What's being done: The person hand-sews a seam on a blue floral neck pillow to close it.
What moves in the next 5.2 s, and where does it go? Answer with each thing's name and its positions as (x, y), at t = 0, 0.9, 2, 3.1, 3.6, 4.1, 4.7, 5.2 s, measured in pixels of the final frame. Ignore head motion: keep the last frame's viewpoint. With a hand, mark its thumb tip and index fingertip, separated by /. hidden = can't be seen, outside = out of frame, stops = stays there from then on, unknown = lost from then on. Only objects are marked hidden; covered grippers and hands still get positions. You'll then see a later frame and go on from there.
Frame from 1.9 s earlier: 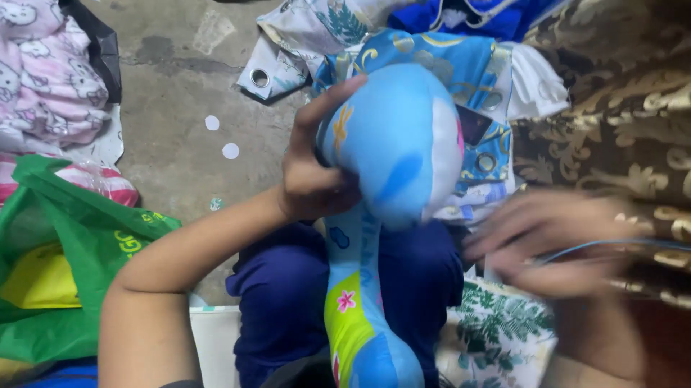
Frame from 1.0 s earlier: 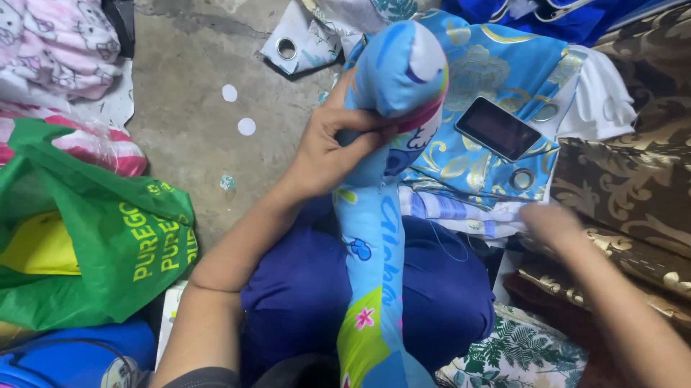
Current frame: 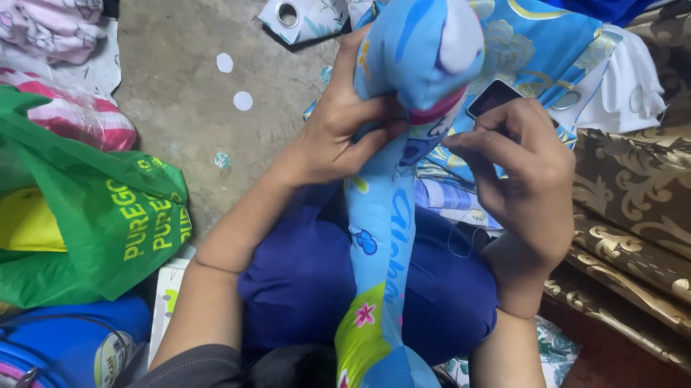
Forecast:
blue floral neck pillow: (383, 183) (371, 175) (367, 170) stops
needle with blue thread: (441, 142) (402, 162) (395, 154) (396, 151) (393, 153) (393, 155) (399, 153) (378, 180)
left hand: (400, 119)/(412, 116) (397, 178)/(409, 92) (395, 177)/(404, 95) (393, 168)/(409, 99) (391, 170)/(409, 99) (390, 178)/(406, 100) (392, 175)/(402, 100) (388, 172)/(395, 94)
right hand: (453, 132)/(449, 137) (409, 165)/(421, 152) (396, 153)/(409, 148) (396, 149)/(411, 143) (396, 152)/(410, 146) (397, 154)/(411, 149) (401, 167)/(436, 138) (380, 179)/(385, 182)

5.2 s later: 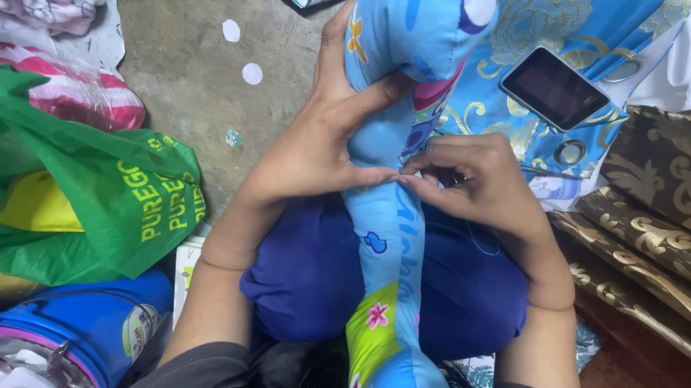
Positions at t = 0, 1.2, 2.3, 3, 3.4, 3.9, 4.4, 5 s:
needle with blue thread: (399, 176) (400, 217) (416, 150) (418, 140) (416, 141) (411, 145) (407, 149) (401, 154)
left hand: (412, 172)/(424, 79) (411, 157)/(424, 80) (413, 163)/(440, 89) (403, 155)/(444, 91) (397, 151)/(447, 99) (385, 152)/(446, 104) (379, 152)/(448, 104) (393, 147)/(444, 101)
right hand: (402, 177)/(408, 179) (395, 234)/(396, 226) (419, 142)/(428, 146) (421, 123)/(429, 135) (418, 127)/(428, 140) (416, 126)/(431, 146) (415, 136)/(417, 137) (405, 143)/(412, 140)

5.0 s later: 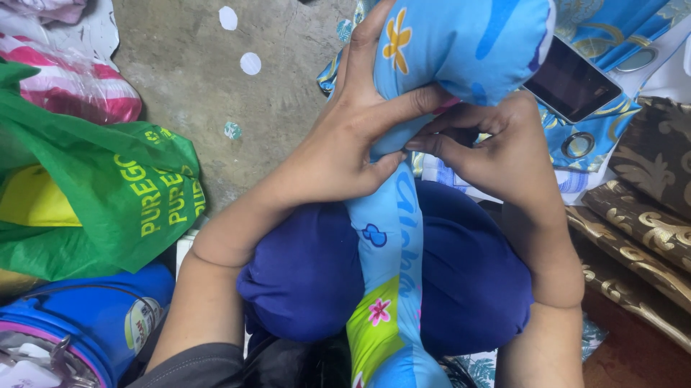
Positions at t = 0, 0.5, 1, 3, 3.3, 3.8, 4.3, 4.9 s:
needle with blue thread: (406, 149) (421, 169) (411, 156) hidden (455, 182) (409, 168) (490, 203) (503, 217)
left hand: (398, 142)/(454, 93) (412, 156)/(453, 88) (409, 145)/(439, 66) (400, 152)/(425, 76) (399, 146)/(421, 75) (394, 146)/(415, 74) (397, 145)/(413, 73) (422, 163)/(412, 92)
right hand: (411, 137)/(418, 134) (420, 172)/(431, 163) (411, 157)/(421, 162) (632, 242)/(643, 248) (463, 190)/(459, 179) (408, 163)/(421, 169) (497, 199)/(502, 203) (503, 217)/(507, 219)

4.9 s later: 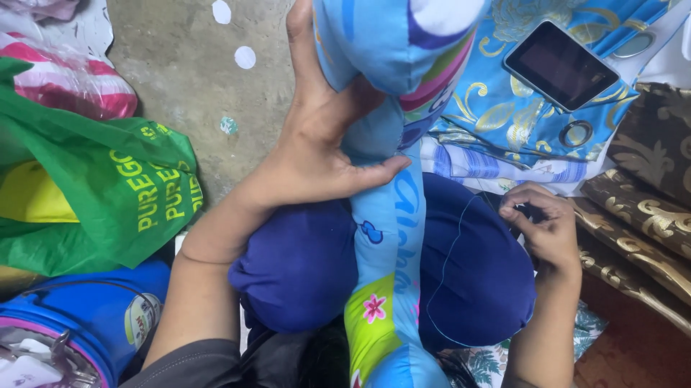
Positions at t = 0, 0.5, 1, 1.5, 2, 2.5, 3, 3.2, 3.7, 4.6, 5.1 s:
blue floral neck pillow: (385, 175) (389, 178) (395, 173) (394, 161) (397, 171) (389, 169) (382, 173) (388, 172) (392, 177) (385, 173) (393, 174)
needle with blue thread: (498, 208) (467, 204) (502, 162) (481, 188) (510, 237) (520, 290) (549, 317) (521, 308) (621, 168) (540, 229) (560, 116)
left hand: (411, 152)/(398, 79) (402, 138)/(406, 115) (396, 150)/(396, 113) (380, 148)/(371, 130) (380, 151)/(361, 129) (376, 141)/(365, 102) (373, 146)/(368, 111) (376, 145)/(369, 108) (379, 152)/(369, 106) (375, 152)/(353, 71) (382, 156)/(366, 76)
right hand: (497, 209)/(501, 210) (471, 216)/(467, 213) (501, 168)/(507, 161) (485, 184)/(478, 211) (518, 241)/(520, 234) (513, 296)/(518, 295) (550, 322)/(560, 313) (523, 308)/(522, 307) (647, 170)/(660, 181) (545, 240)/(555, 237) (563, 118)/(560, 117)

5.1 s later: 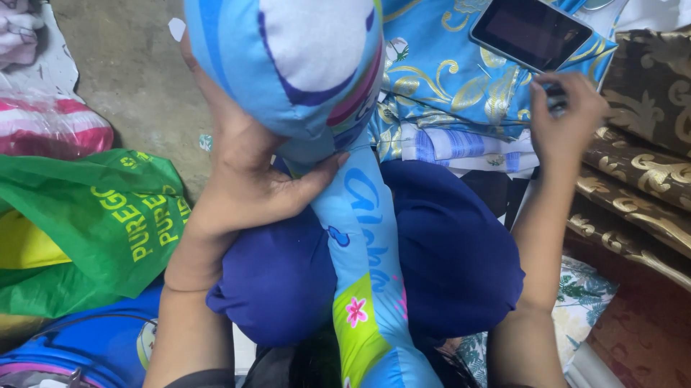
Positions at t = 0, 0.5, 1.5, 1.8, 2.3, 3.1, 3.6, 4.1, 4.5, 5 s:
blue floral neck pillow: (352, 172) (350, 167) (343, 174) (335, 174) (325, 174) (324, 175) (322, 176) (327, 175) (326, 178) (318, 180)
needle with blue thread: (533, 81) (476, 67) (426, 106) (379, 141) (381, 142) (345, 153) (339, 151) (343, 141) (345, 139) hidden
left hand: (339, 154)/(304, 76) (332, 150)/(322, 113) (356, 152)/(348, 74) (335, 146)/(345, 68) (329, 145)/(351, 78) (327, 153)/(354, 69) (326, 148)/(354, 71) (336, 142)/(365, 69) (328, 149)/(369, 69) (314, 131)/(375, 86)
right hand: (536, 82)/(534, 81) (474, 62)/(493, 66) (594, 131)/(590, 152) (400, 142)/(384, 146) (376, 138)/(396, 136) (351, 152)/(362, 148) (345, 145)/(354, 145) (346, 135)/(362, 128) (345, 130)/(365, 121) (345, 134)/(358, 122)

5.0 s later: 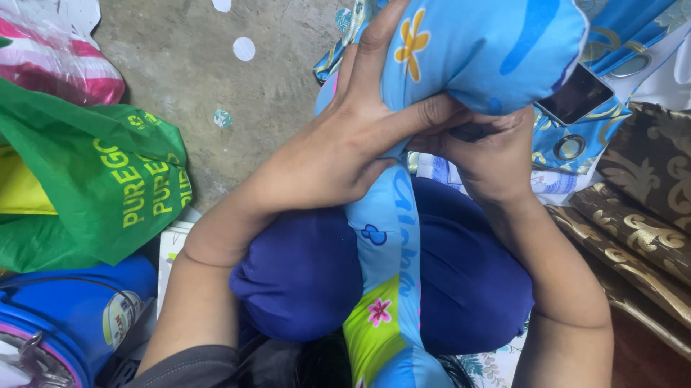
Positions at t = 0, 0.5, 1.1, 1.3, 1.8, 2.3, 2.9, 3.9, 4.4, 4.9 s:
blue floral neck pillow: (384, 178) (382, 179) (384, 178) (384, 179) (388, 178) (405, 179) (391, 171) (391, 182) stops
needle with blue thread: hidden hidden (403, 164) (403, 169) (498, 195) (518, 185) (478, 196) (495, 165) (434, 140) (410, 172)
left hand: (388, 130)/(472, 100) (403, 130)/(463, 106) (397, 151)/(451, 91) (403, 154)/(451, 87) (405, 151)/(454, 90) (425, 152)/(452, 82) (409, 152)/(430, 86) (410, 158)/(439, 94) (404, 161)/(437, 99) (402, 156)/(443, 97)
right hand: (410, 139)/(427, 130) (403, 149)/(418, 137) (401, 166)/(411, 160) (399, 174)/(408, 185) (515, 200)/(521, 208) (518, 190)/(519, 185) (486, 195)/(480, 196) (523, 166)/(510, 172) (445, 130)/(462, 138) (412, 181)/(418, 169)

